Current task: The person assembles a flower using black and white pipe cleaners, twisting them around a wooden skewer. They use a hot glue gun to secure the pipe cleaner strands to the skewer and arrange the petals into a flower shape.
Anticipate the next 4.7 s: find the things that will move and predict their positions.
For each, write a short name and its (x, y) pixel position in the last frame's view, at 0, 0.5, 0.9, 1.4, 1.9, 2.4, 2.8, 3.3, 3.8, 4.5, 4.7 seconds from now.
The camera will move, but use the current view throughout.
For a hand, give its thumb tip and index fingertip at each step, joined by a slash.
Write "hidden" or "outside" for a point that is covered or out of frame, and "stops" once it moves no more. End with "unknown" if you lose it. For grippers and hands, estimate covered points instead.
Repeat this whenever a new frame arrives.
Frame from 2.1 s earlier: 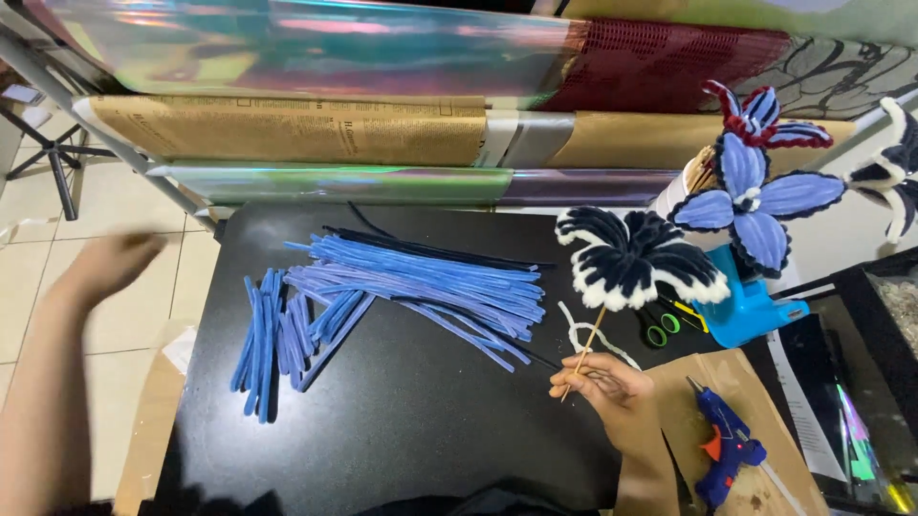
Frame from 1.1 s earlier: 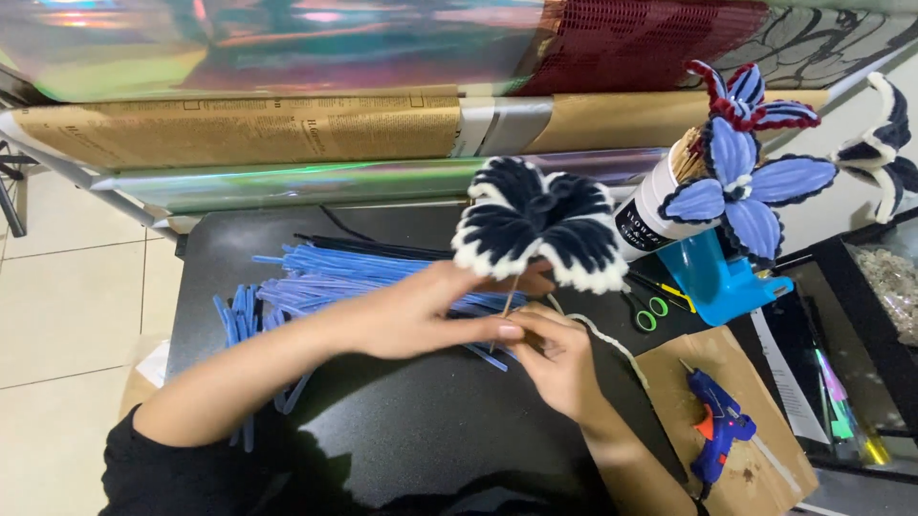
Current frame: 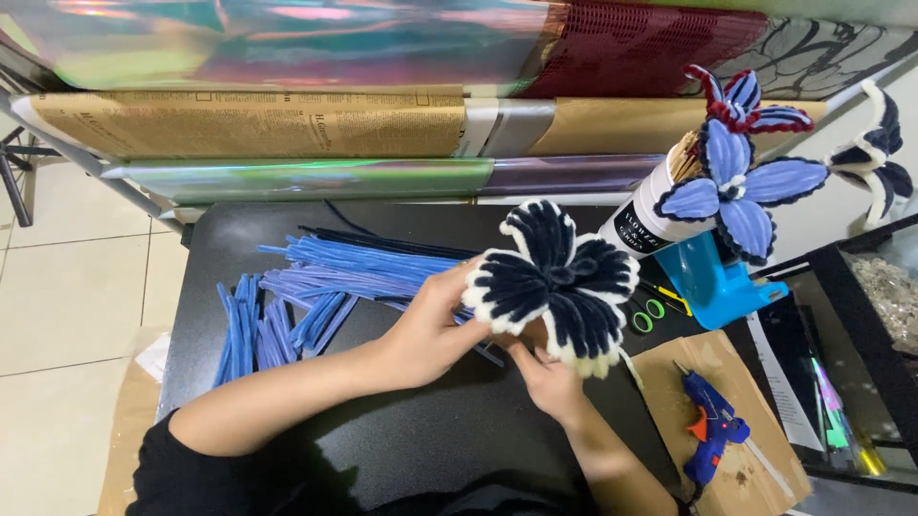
black and white pipe cleaner flower on skewer: (554, 287) (535, 294) (524, 304) (526, 302) (530, 303) (451, 253) (541, 180) (539, 161) (549, 165) (533, 164) (533, 163)
bunch of short blue pipe cleaners: (238, 330) (238, 330) (238, 330) (238, 330) (238, 330) (238, 330) (238, 330) (238, 330) (237, 357) (242, 349) (243, 349)
left hand: (517, 313)/(529, 299) (523, 322)/(509, 320) (518, 323)/(523, 315) (523, 318)/(534, 302) (523, 321)/(531, 312) (455, 297)/(466, 258) (343, 253)/(345, 225) (248, 322)/(210, 282) (247, 341)/(216, 299) (227, 335)/(220, 297) (234, 336)/(231, 305)
right hand: (500, 332)/(505, 316) (489, 336)/(487, 325) (478, 331)/(478, 321) (476, 332)/(479, 323) (471, 334)/(475, 327) (473, 361)/(474, 352) (500, 339)/(501, 331) (505, 335)/(504, 325) stops

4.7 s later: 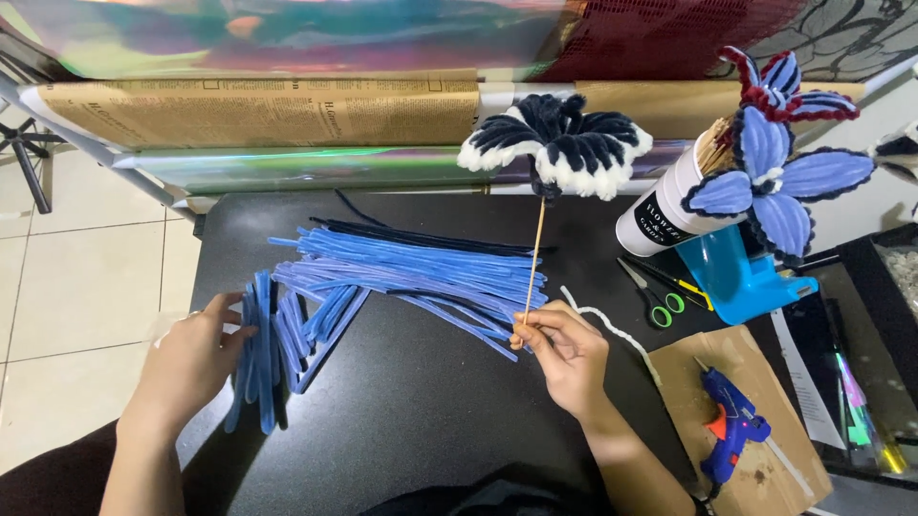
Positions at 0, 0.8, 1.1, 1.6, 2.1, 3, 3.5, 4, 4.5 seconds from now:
black and white pipe cleaner flower on skewer: (552, 155) (576, 157) (583, 159) (586, 159) (588, 155) (593, 154) (602, 152) (607, 156) (591, 157)
bunch of short blue pipe cleaners: (255, 351) (273, 345) (334, 315) stops
single black pipe cleaner: (456, 307) (456, 307) (456, 307) (456, 307) (456, 307) (456, 307) (473, 307) (456, 252) (444, 239)
left hand: (248, 331)/(244, 299) (266, 320)/(250, 311) (274, 302)/(243, 267) (387, 233)/(407, 235) (408, 255)/(412, 244) (437, 247)/(435, 246) (464, 309)/(471, 296) (431, 250)/(448, 243) (412, 224)/(416, 223)
right hand: (519, 331)/(518, 321) (526, 327)/(525, 319) (533, 325)/(531, 316) (535, 322)/(534, 313) stops

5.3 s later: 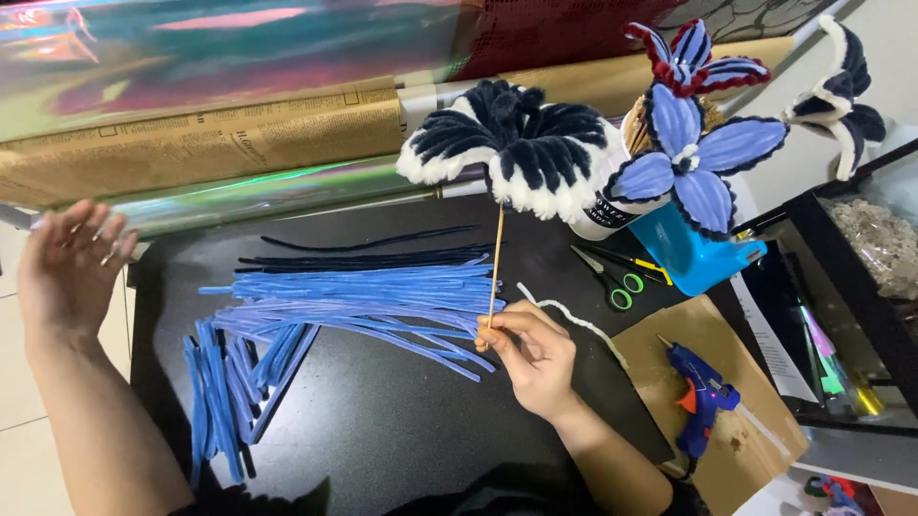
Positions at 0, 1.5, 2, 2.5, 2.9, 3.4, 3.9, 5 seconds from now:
black and white pipe cleaner flower on skewer: (508, 158) (506, 156) (509, 155) (518, 153) (552, 136) (532, 228) (542, 215) (514, 231)
pair of black pipe cleaners: hidden hidden (237, 454) (237, 454) (301, 466) (309, 467) (152, 431) (266, 174)
single black pipe cleaner: hidden hidden (356, 336) (356, 336) (356, 336) (356, 336) (356, 336) (270, 175)
left hand: (55, 220)/(87, 212) outside (50, 268)/(128, 244) (342, 395)/(316, 396) (356, 407)/(333, 417) (358, 435)/(343, 444) (255, 334)/(267, 359) (327, 167)/(361, 146)
right hand: (487, 335)/(484, 326) (487, 332)/(484, 324) (487, 335)/(485, 324) (487, 331)/(485, 322) (500, 333)/(499, 324) (541, 390)/(538, 377) (550, 396)/(549, 382) (540, 403)/(534, 396)

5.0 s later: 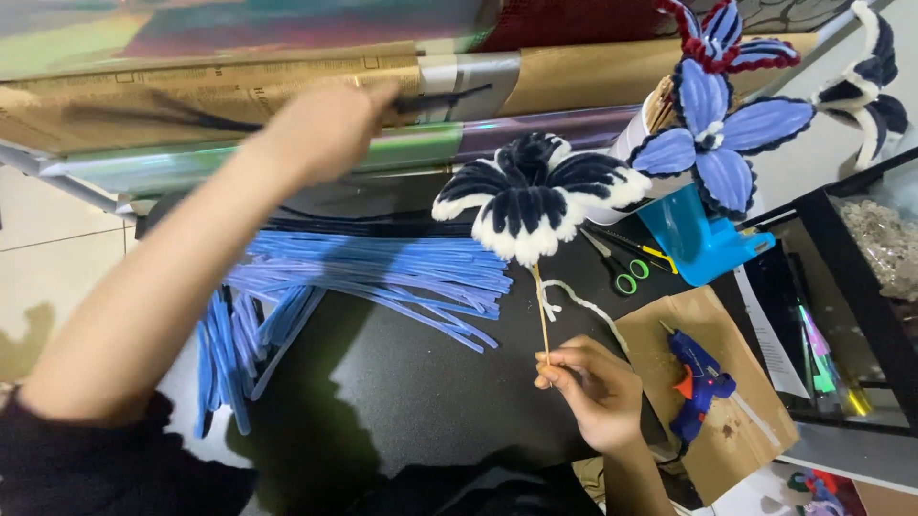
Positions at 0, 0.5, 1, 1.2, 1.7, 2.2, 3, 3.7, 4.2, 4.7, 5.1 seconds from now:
black and white pipe cleaner flower on skewer: (534, 201) (542, 190) (526, 192) (537, 189) (542, 194) (503, 262) (359, 250) (392, 295) (457, 281) (428, 243) (452, 276)
blue hot glue gun: (699, 381) (699, 381) (699, 381) (699, 381) (699, 381) (699, 381) (699, 381) (699, 381) (700, 374) (731, 379) (760, 392)
brown cardboard sheet: (704, 386) (704, 386) (704, 386) (704, 386) (704, 386) (704, 386) (704, 386) (704, 386) (704, 386) (704, 386) (734, 379)
pair of black pipe cleaners: (294, 120) (360, 215) (362, 237) (353, 249) (353, 249) (353, 249) hidden hidden hidden hidden hidden
single black pipe cleaner: (294, 126) (353, 209) (356, 233) stops
left hand: (349, 126)/(383, 108) (406, 223)/(419, 203) (418, 236)/(414, 234) (407, 300)/(410, 225) (276, 239)/(270, 187) (214, 361)/(150, 323) (385, 301)/(407, 307) (397, 334)/(421, 344) (455, 319)/(484, 340) (421, 270)/(425, 249) (440, 302)/(467, 317)
right hand: (548, 371)/(542, 363) (550, 363)/(545, 353) (545, 365)/(540, 356) (549, 365)/(544, 354) (539, 361)/(537, 356) (499, 385)/(501, 378) (517, 316)/(511, 312) (722, 405)/(723, 429) (671, 381)/(705, 405) (717, 401)/(726, 419) (750, 417)/(741, 428)

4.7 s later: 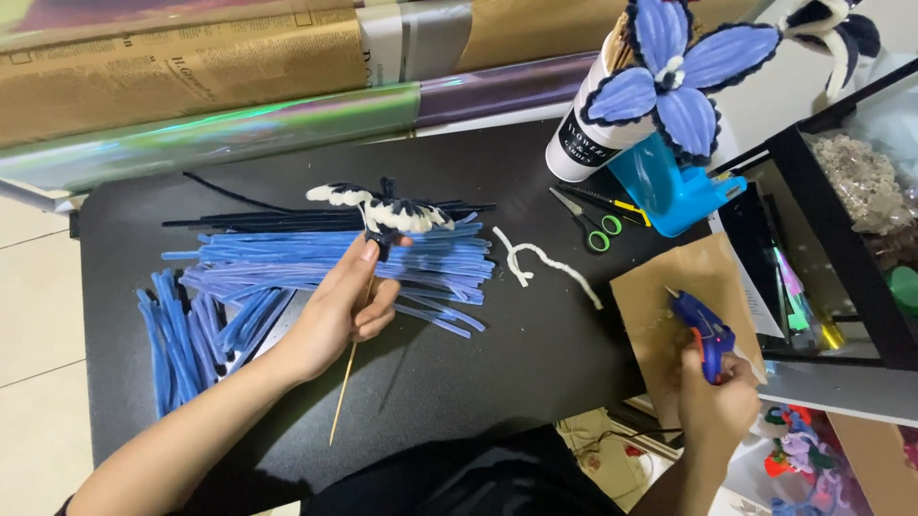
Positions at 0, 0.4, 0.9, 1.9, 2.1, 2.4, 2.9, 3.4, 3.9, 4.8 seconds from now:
black and white pipe cleaner flower on skewer: (380, 221) (404, 257) (392, 247) (398, 253) (401, 255) (437, 261) (491, 256) (493, 255) (494, 253) (485, 264)
blue hot glue gun: (706, 331) (734, 341) (737, 338) (695, 356) (701, 352) (779, 351) (596, 334) (594, 329) stops
brown cardboard sheet: (686, 324) (709, 331) (712, 350) (669, 338) stops
left hand: (373, 251)/(381, 227) (391, 286)/(425, 298) (379, 277)/(411, 290) (384, 280)/(407, 302) (389, 282)/(412, 303) (422, 288)/(463, 272) (486, 292)/(475, 314) (487, 293)/(480, 312) (489, 293)/(481, 307) (475, 304)/(484, 314)
right hand: (693, 354)/(702, 370) (724, 367)/(716, 378) (713, 350)/(728, 347) (703, 366)/(698, 348) (711, 365)/(687, 349) (781, 373)/(724, 346) (587, 353)/(555, 348) (578, 340)/(565, 353) (567, 336)/(564, 353) (611, 344)/(559, 354)

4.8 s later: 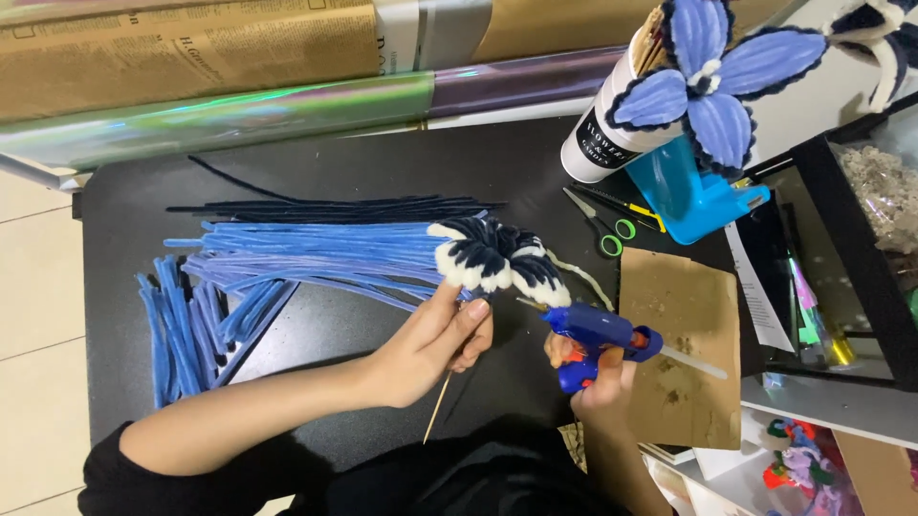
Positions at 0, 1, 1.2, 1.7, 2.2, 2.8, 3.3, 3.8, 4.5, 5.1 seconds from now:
black and white pipe cleaner flower on skewer: (495, 265) (506, 258) (504, 257) (502, 253) (503, 251) (508, 259) (512, 264) (514, 269) (510, 264) (505, 264)
blue hot glue gun: (600, 335) (594, 332) (582, 327) (580, 323) (578, 324) (589, 332) (583, 340) (585, 344) (584, 354) (580, 355)
left hand: (482, 306)/(491, 316) (487, 297)/(511, 290) (487, 294)/(507, 297) (486, 293)/(504, 295) (487, 287)/(502, 290) (501, 301)/(494, 313) (503, 310)/(497, 310) (504, 312)/(500, 309) (497, 308)/(495, 304) (496, 307)/(492, 311)
right hand: (620, 351)/(565, 357) (593, 344)/(573, 337) (582, 338)/(561, 335) (582, 337)/(556, 329) (583, 340)/(560, 324) (603, 351)/(588, 319) (577, 366)/(617, 346) (577, 368)/(583, 340) (588, 352)/(577, 377) (561, 376)/(576, 354)

